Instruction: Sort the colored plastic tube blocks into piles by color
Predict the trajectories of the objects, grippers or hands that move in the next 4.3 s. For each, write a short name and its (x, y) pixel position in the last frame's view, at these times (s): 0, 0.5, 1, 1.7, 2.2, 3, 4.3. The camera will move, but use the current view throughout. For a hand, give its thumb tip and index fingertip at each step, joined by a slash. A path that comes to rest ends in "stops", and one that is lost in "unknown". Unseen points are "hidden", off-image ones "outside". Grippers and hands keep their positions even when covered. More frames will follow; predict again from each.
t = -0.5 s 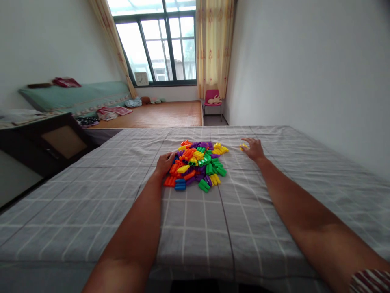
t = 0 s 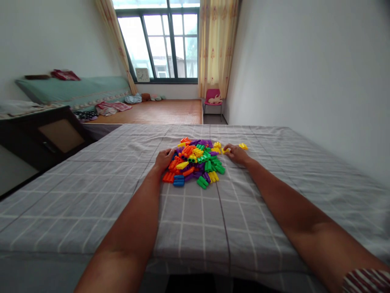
yellow tube block: (226, 151) (248, 147) stops
yellow tube block: (216, 150) (216, 150) (216, 150) (216, 150) (216, 150) (224, 155) hidden
right hand: (226, 153)/(224, 150) (251, 149)/(250, 144) (242, 151)/(240, 151) (251, 148)/(251, 146) (233, 145)/(228, 140) (226, 160)/(221, 151) (227, 147)/(223, 142)

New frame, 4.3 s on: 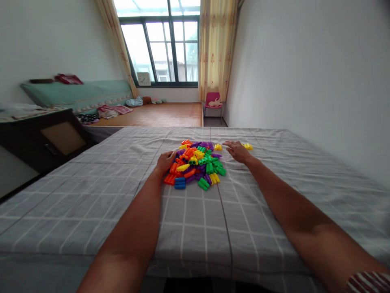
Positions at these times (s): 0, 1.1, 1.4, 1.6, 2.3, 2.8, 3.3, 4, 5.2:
yellow tube block: (218, 147) (234, 146) stops
yellow tube block: (199, 154) (199, 154) (199, 154) (199, 154) (198, 155) (232, 138) (247, 150) (242, 150) (243, 152)
left hand: (178, 153)/(178, 159) (178, 153)/(178, 158) (178, 153)/(179, 158) (178, 153)/(178, 159) (177, 151)/(179, 158) (176, 150)/(179, 154) (172, 146)/(176, 150) (175, 148)/(178, 152) (175, 149)/(178, 154)
right hand: (228, 148)/(223, 144) (238, 149)/(234, 147) (243, 147)/(238, 147) (253, 146)/(252, 141) (199, 158)/(195, 152) (232, 142)/(230, 137) (250, 154)/(248, 149) (247, 154)/(245, 150) (211, 151)/(209, 152)

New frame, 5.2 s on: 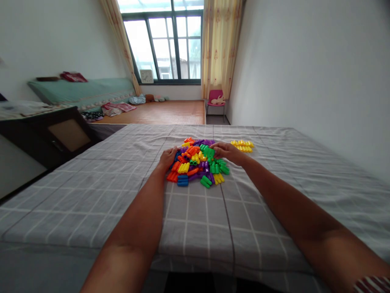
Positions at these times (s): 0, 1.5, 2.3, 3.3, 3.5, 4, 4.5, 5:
orange tube block: (193, 151) (235, 151) (237, 156) stops
orange tube block: hidden (185, 157) (185, 157) (185, 157) (186, 160) (245, 152) (250, 156) (239, 153)
right hand: (214, 149)/(212, 149) (238, 152)/(234, 150) (238, 160)/(233, 152) (184, 158)/(184, 154) (182, 164)/(179, 158) (247, 154)/(237, 150) (246, 156)/(251, 154) (239, 157)/(236, 151)

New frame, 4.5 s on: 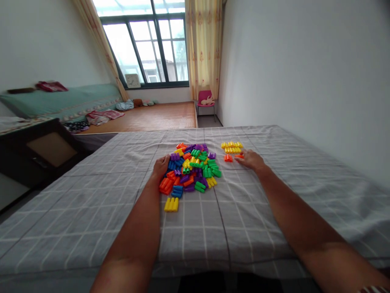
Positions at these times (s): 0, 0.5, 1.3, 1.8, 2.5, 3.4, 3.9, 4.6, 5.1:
orange tube block: (240, 156) (230, 155) stops
orange tube block: hidden hidden (185, 179) (185, 179) (186, 180) (228, 146) (238, 158) (235, 160) (235, 160)
right hand: (236, 157)/(240, 155) (229, 159)/(226, 153) (229, 161)/(226, 152) (230, 159)/(228, 154) (181, 179)/(176, 175) (223, 146)/(227, 145) (236, 152)/(240, 156) (226, 154)/(226, 151) (183, 161)/(186, 157)

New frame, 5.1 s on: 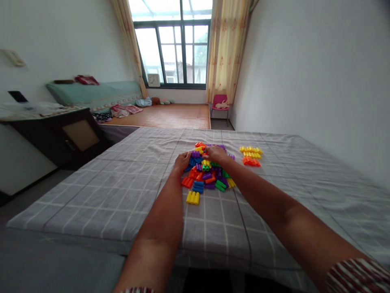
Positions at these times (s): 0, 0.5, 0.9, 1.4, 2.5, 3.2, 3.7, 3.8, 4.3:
orange tube block: (205, 155) (205, 153) (211, 146) (258, 155) (252, 158) stops
yellow tube block: (231, 183) (231, 183) (231, 183) (231, 183) (231, 183) (230, 178) (236, 171) (236, 173) (233, 175)
right hand: (203, 158)/(206, 155) (202, 158)/(206, 155) (213, 152)/(213, 144) (260, 159)/(258, 153) (246, 157)/(244, 155) (235, 182)/(233, 173) (241, 176)/(241, 171) (241, 178)/(239, 173) (238, 181)/(236, 176)

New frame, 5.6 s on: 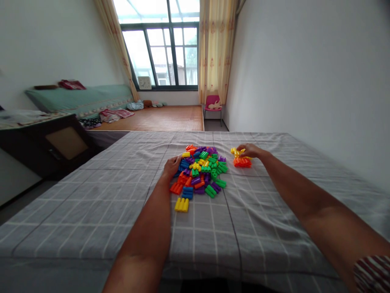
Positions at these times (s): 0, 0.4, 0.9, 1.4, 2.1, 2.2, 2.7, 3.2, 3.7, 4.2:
yellow tube block: (204, 163) (204, 163) (202, 163) (228, 150) (249, 152) (250, 152) (246, 150) (246, 152) hidden hidden
yellow tube block: (196, 166) (196, 166) (196, 166) (196, 166) (196, 166) (196, 166) (196, 166) (196, 169) (252, 147) (254, 154)
right hand: (241, 157)/(237, 152) (244, 152)/(238, 149) (201, 162)/(203, 162) (230, 154)/(226, 150) (253, 157)/(246, 152) (253, 156)/(248, 152) (247, 151)/(245, 150) (204, 169)/(191, 172) (250, 149)/(251, 149) (258, 154)/(258, 154)

